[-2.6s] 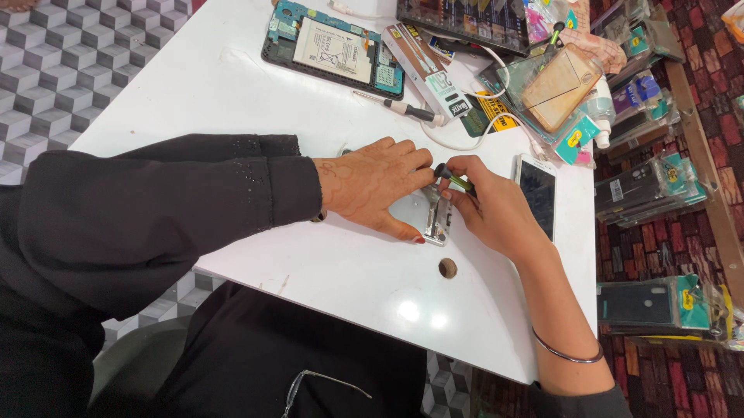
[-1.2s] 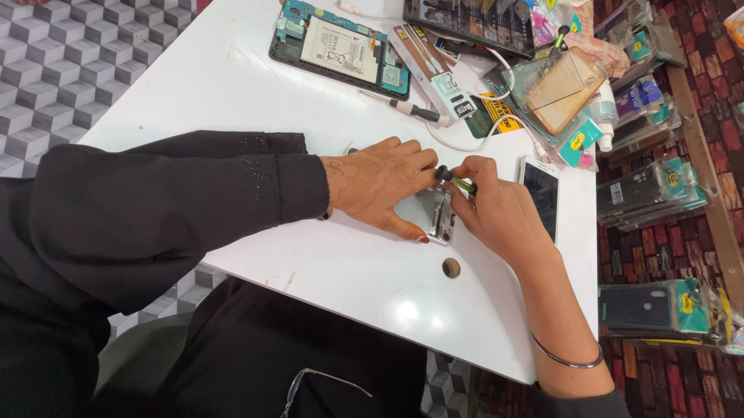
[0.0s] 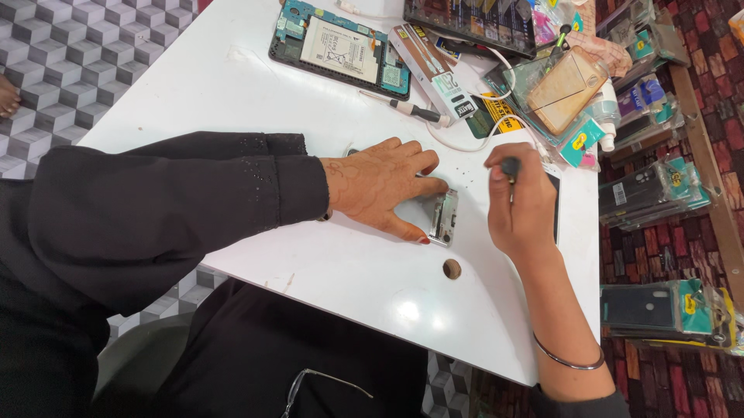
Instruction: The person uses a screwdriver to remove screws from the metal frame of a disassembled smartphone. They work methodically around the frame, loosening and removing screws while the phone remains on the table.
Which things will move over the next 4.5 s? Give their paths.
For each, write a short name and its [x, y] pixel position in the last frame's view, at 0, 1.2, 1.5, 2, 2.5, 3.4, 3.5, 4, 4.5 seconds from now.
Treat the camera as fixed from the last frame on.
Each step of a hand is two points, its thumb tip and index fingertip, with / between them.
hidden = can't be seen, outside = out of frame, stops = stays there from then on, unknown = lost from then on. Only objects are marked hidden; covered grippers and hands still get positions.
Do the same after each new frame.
green and black screwdriver: [510, 170] [512, 152] [507, 152] [497, 156] stops
right hand: [497, 164]/[498, 161] [501, 155]/[558, 131] [497, 157]/[543, 140] [488, 159]/[532, 134] [483, 159]/[527, 135] stops

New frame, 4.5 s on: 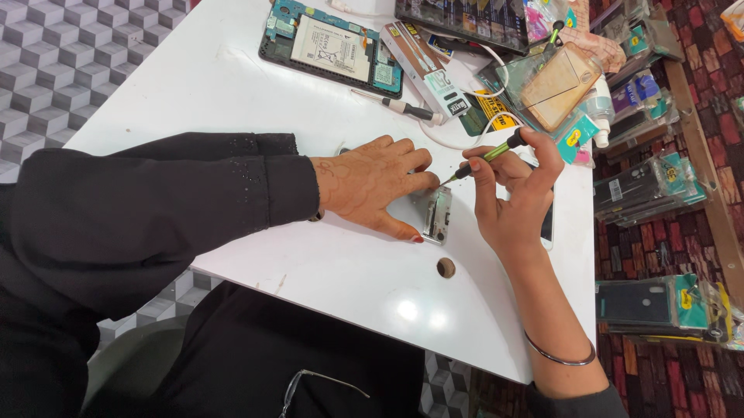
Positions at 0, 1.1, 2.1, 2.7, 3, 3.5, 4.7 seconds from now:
green and black screwdriver: [488, 156] [482, 157] [475, 157] [476, 158] [480, 162] [479, 167] [488, 164]
silver metal smartphone frame: [423, 212] [423, 212] [392, 233] [392, 233] [392, 233] [392, 233] [387, 246]
left hand: [412, 242]/[427, 187] [413, 241]/[429, 187] [413, 249]/[413, 200] [415, 251]/[399, 207] [414, 252]/[426, 202] [416, 252]/[423, 194] [418, 242]/[417, 205]
right hand: [476, 157]/[521, 135] [470, 160]/[519, 131] [464, 172]/[502, 133] [469, 174]/[505, 144] [459, 168]/[519, 140] [468, 171]/[521, 154] [471, 174]/[483, 162]

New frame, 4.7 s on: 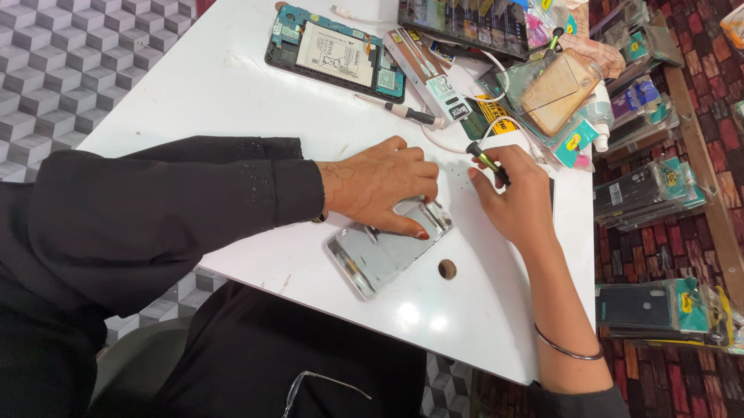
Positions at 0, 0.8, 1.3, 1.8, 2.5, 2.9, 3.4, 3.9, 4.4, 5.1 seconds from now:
green and black screwdriver: [488, 164] [470, 154] [446, 176] [443, 184] [439, 180] [438, 182] [448, 178] stops
silver metal smartphone frame: [388, 245] [413, 246] [421, 231] [419, 228] [421, 218] [428, 208] stops
left hand: [420, 240]/[418, 204] [424, 200]/[408, 166] [417, 190]/[387, 174] [412, 189]/[382, 173] [425, 216]/[408, 172] [416, 241]/[421, 176] stops
right hand: [472, 173]/[484, 161] [469, 162]/[472, 154] [443, 182]/[445, 174] [443, 194]/[442, 183] [443, 189]/[443, 178] [442, 188]/[442, 179] [455, 184]/[450, 174] [449, 187]/[443, 180] stops

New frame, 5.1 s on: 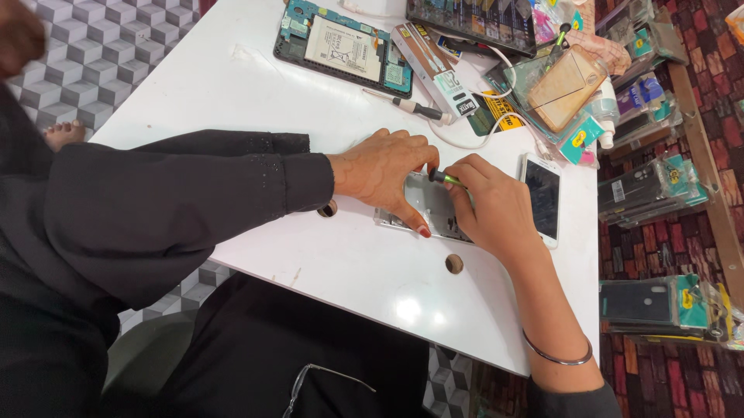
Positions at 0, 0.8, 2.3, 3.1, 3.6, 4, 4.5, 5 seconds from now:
green and black screwdriver: [451, 180] [443, 175] [478, 156] [503, 154] [492, 155] stops
right hand: [453, 187]/[448, 176] [442, 181]/[445, 173] [471, 160]/[472, 157] [498, 149]/[546, 135] [476, 163]/[530, 133] [475, 166]/[529, 134] stops

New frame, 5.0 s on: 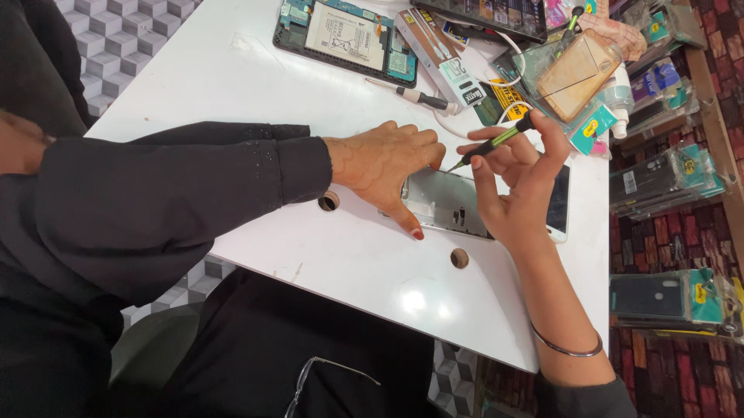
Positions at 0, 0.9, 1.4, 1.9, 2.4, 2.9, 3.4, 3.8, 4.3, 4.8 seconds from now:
left hand: [412, 239]/[431, 171] [376, 226]/[399, 158] [375, 225]/[378, 154] [372, 222]/[391, 154] unknown
right hand: [475, 157]/[529, 120] [468, 156]/[517, 122] [459, 155]/[517, 127] [462, 155]/[523, 129] [466, 156]/[527, 131] [471, 159]/[529, 141] [482, 151]/[529, 142] [479, 151]/[535, 135] [485, 149]/[534, 136] [488, 148]/[529, 137]

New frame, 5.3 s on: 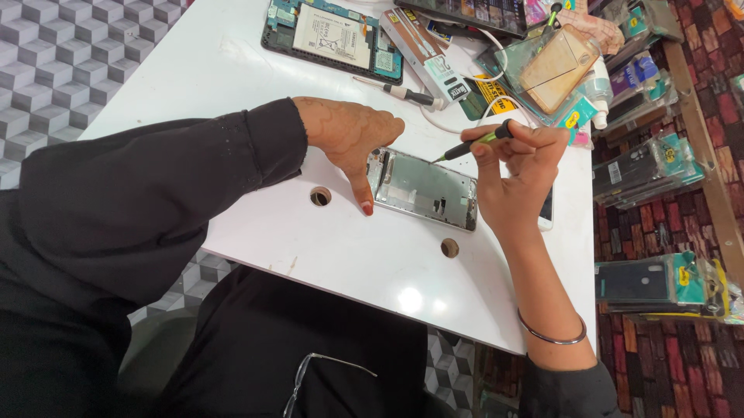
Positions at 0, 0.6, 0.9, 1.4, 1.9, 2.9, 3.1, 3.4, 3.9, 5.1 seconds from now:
green and black screwdriver: [477, 142] [544, 132] [488, 154] [476, 156] [474, 154] [469, 171] [457, 172] [466, 155] [476, 168] [474, 176]
right hand: [478, 140]/[515, 132] [532, 129]/[540, 116] [471, 162]/[479, 152] [467, 162]/[473, 155] [468, 166]/[468, 160] [454, 184]/[456, 167] [449, 179]/[451, 171] [468, 167]/[463, 158] [459, 175]/[465, 154] [468, 184]/[461, 166]

